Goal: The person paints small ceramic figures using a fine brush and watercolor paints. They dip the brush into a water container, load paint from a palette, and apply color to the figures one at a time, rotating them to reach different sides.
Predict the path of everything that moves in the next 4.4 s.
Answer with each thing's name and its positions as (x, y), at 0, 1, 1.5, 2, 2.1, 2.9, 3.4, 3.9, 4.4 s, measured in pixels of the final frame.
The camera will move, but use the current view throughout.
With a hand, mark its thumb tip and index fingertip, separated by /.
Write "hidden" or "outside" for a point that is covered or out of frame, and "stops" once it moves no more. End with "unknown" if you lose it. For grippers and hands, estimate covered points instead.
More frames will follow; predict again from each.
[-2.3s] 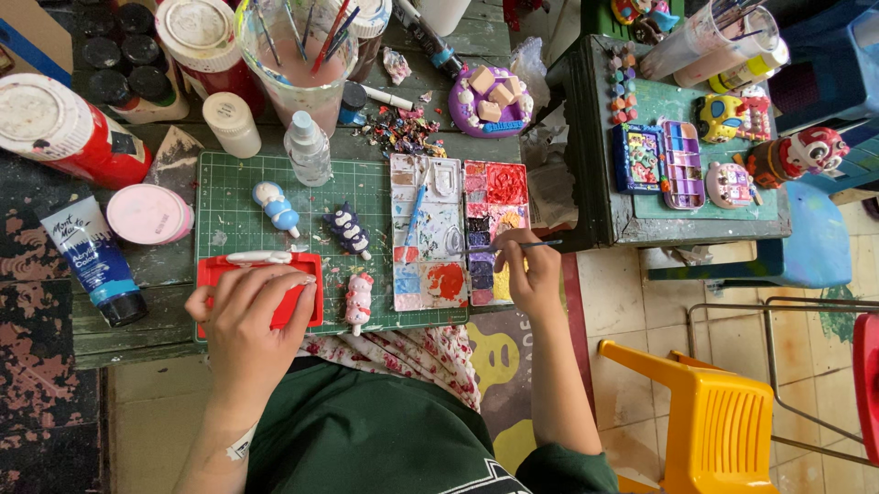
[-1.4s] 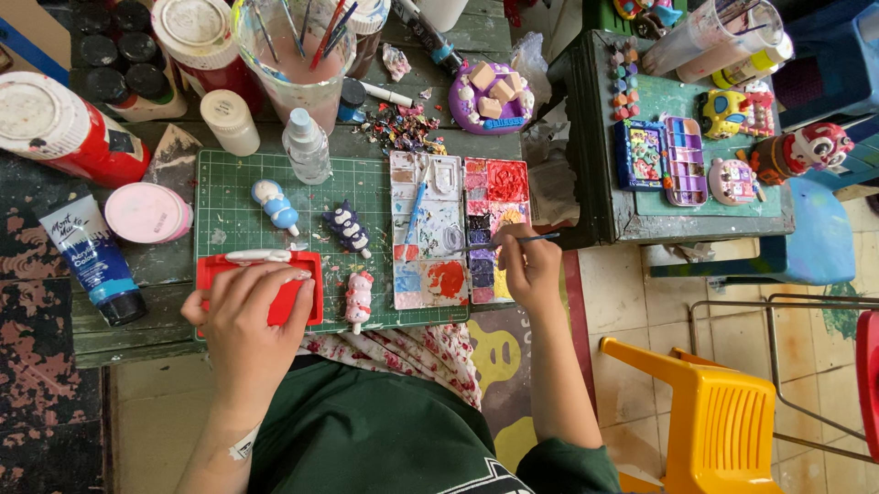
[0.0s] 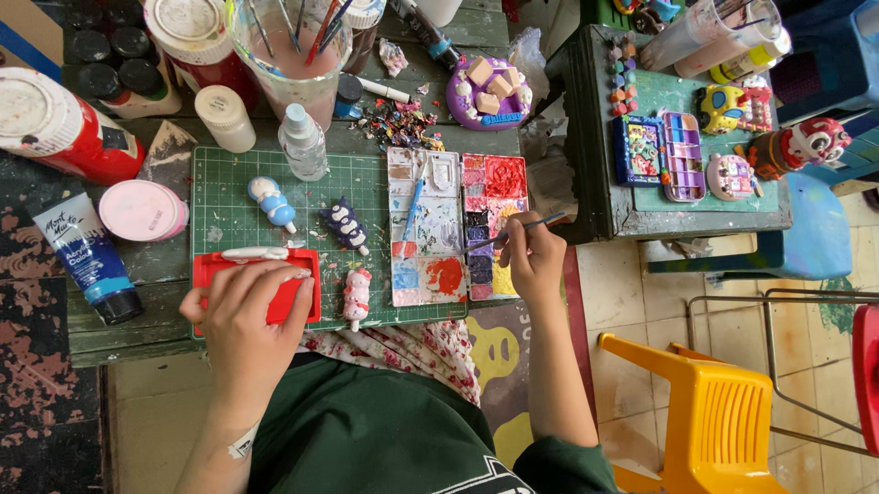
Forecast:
thin blue-handled paintbrush: (512, 231) (501, 265) (512, 256) (511, 237) (503, 245) (506, 230) (501, 230) (501, 230) (509, 228)
left hand: (309, 282)/(296, 273) (310, 281)/(300, 273) (311, 282)/(301, 274) (305, 280)/(293, 273) (306, 282)/(293, 273) (288, 277)/(275, 268) (293, 279)/(280, 268) stops
right hand: (515, 220)/(506, 230) (504, 262)/(493, 258) (511, 251)/(499, 247) (510, 233)/(500, 234) (504, 237)/(493, 238) (506, 227)/(495, 228) (503, 224)/(492, 225) (505, 225)/(495, 228) (509, 222)/(501, 227)

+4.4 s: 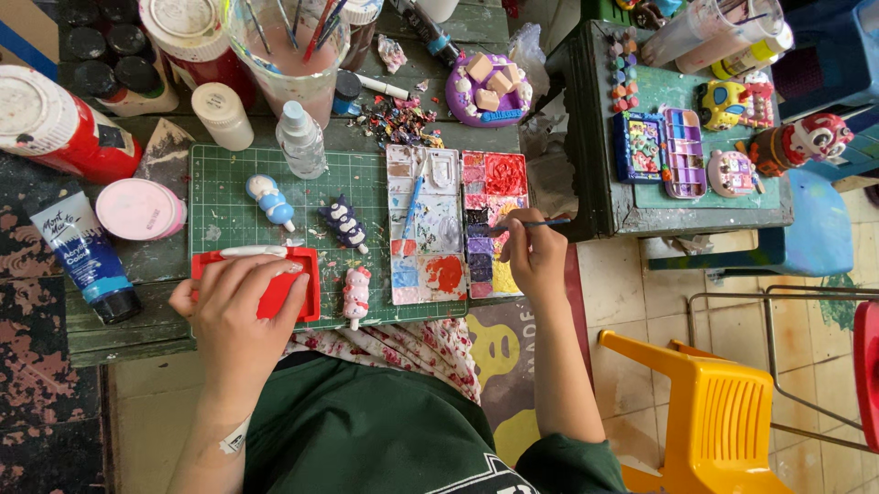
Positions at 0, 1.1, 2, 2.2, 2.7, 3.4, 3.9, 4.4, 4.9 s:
thin blue-handled paintbrush: (515, 225) (516, 238) (511, 245) (513, 246) (508, 249) (507, 249) (505, 257) (496, 246) (501, 249)
dark purple and white ceramic figure: (343, 224) (343, 224) (343, 224) (343, 224) (343, 224) (335, 237) (245, 278) (264, 288) (263, 283)
left hand: (303, 278)/(288, 267) (309, 279)/(295, 270) (315, 281)/(303, 272) (327, 282)/(310, 264) (361, 261)/(331, 207) (356, 277)/(321, 206) (287, 320)/(225, 247) (293, 337)/(237, 258) (289, 333)/(230, 251)
right hand: (516, 219)/(507, 224) (516, 235)/(509, 234) (518, 240)/(508, 240) (518, 240)/(507, 240) (515, 243)/(507, 243) (506, 244)/(498, 243) (500, 249)/(495, 248) (499, 239)/(489, 242) (505, 244)/(498, 241)

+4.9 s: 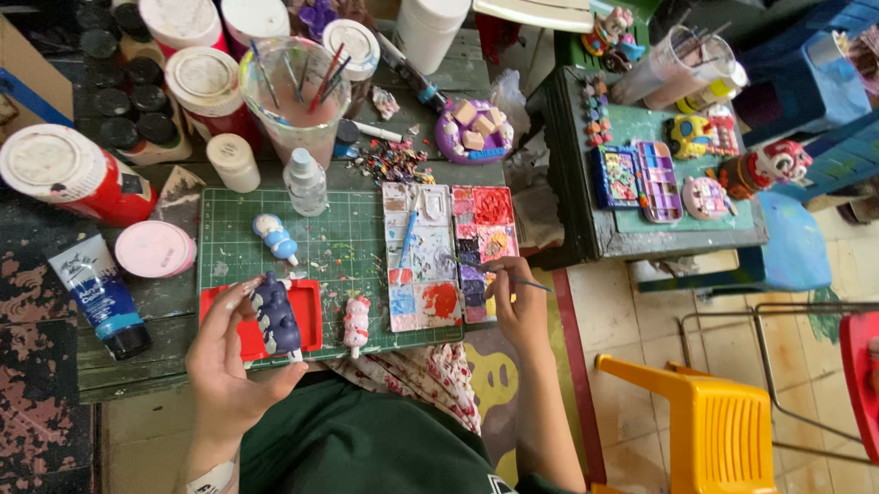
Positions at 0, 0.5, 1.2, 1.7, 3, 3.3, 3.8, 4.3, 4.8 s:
thin blue-handled paintbrush: (500, 274) (518, 252) (346, 47) (381, 37) (514, 269) (513, 278) (515, 283) (528, 269) (527, 274)
dark purple and white ceramic figure: (276, 316) (285, 305) (344, 233) stops
pink and white ceramic figure: (356, 322) (356, 322) (356, 322) (356, 322) (356, 322) (356, 322) (369, 314) (361, 308) (312, 260)
left hand: (303, 364)/(246, 286) (306, 350)/(259, 277) (347, 258)/(327, 199) (319, 331)/(308, 315) (346, 364)/(334, 331) (377, 362)/(370, 280) (375, 351)/(370, 278) (392, 338)/(342, 262) (331, 291)/(302, 225)
right hand: (504, 270)/(497, 267) (543, 249)/(531, 250) (324, 49)/(329, 42) (377, 24)/(377, 33) (517, 266)/(512, 259) (516, 275)/(509, 267) (520, 282)/(511, 274) (524, 271)/(528, 265) (522, 274)/(526, 270)

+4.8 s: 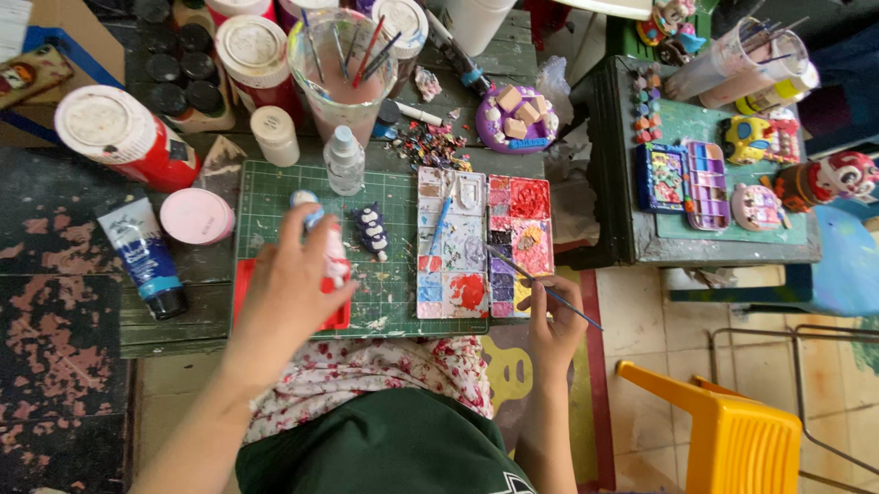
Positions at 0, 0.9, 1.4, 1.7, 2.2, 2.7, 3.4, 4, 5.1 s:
thin blue-handled paintbrush: (543, 287) (536, 287) (555, 288) (565, 288) (566, 290) (557, 285) (546, 252) stops
dark purple and white ceramic figure: (371, 229) (371, 229) (371, 229) (371, 229) (371, 227) (333, 297) (323, 312) stops
pink and white ceramic figure: (334, 255) (283, 217) (267, 204) stops
left hand: (349, 288)/(327, 223) (294, 244)/(266, 191) (295, 218)/(280, 229) (387, 269)/(363, 207) (380, 261)/(360, 206) (352, 332)/(322, 263) (342, 349)/(307, 283) stops
right hand: (537, 286)/(541, 282) (530, 285)/(534, 283) (552, 284)/(558, 284) (570, 281)/(574, 283) (573, 283)/(567, 279) (555, 280)/(551, 283) (533, 248)/(535, 250) (529, 248)/(535, 249) (527, 256)/(530, 252)

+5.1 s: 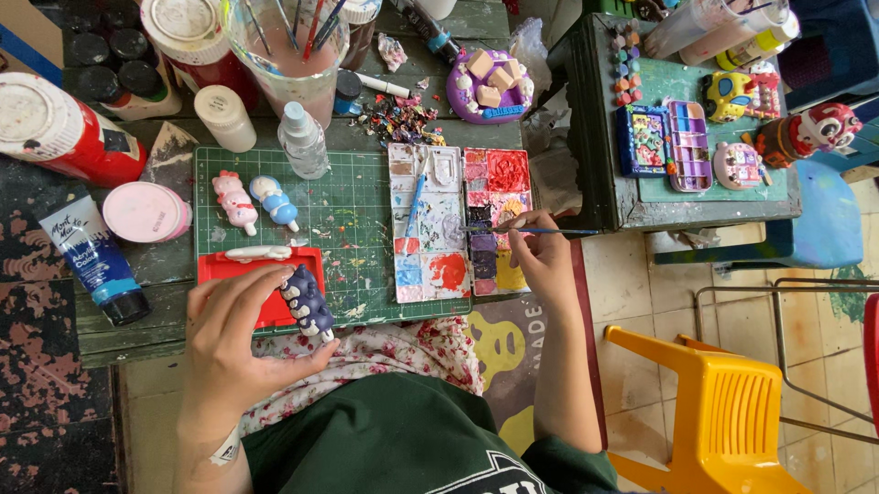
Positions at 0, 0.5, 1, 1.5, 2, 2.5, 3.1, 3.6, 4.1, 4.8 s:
thin blue-handled paintbrush: (527, 231) (561, 262) (499, 308) (475, 288) (496, 299) (501, 332) (498, 344) (496, 341) (496, 320) (498, 341)
dark purple and white ceramic figure: (308, 302) (303, 296) (320, 293) (327, 304) (330, 304) (334, 308) (338, 298) stops
left hand: (329, 337)/(284, 272) (334, 322)/(281, 265) (362, 337)/(309, 260) (366, 344)/(319, 267) (373, 346)/(323, 268) (377, 356)/(330, 274) (375, 346)/(328, 265) (375, 338)/(335, 260) (376, 342)/(335, 267) (375, 340)/(333, 272)
right hand: (511, 231)/(514, 226) (542, 250)/(543, 248) (463, 306)/(465, 304) (448, 287)/(446, 289) (460, 299)/(462, 297) (467, 323)/(470, 312) (455, 328)/(449, 325) (445, 324)/(444, 321) (457, 311)/(451, 309) (452, 320)/(449, 320)

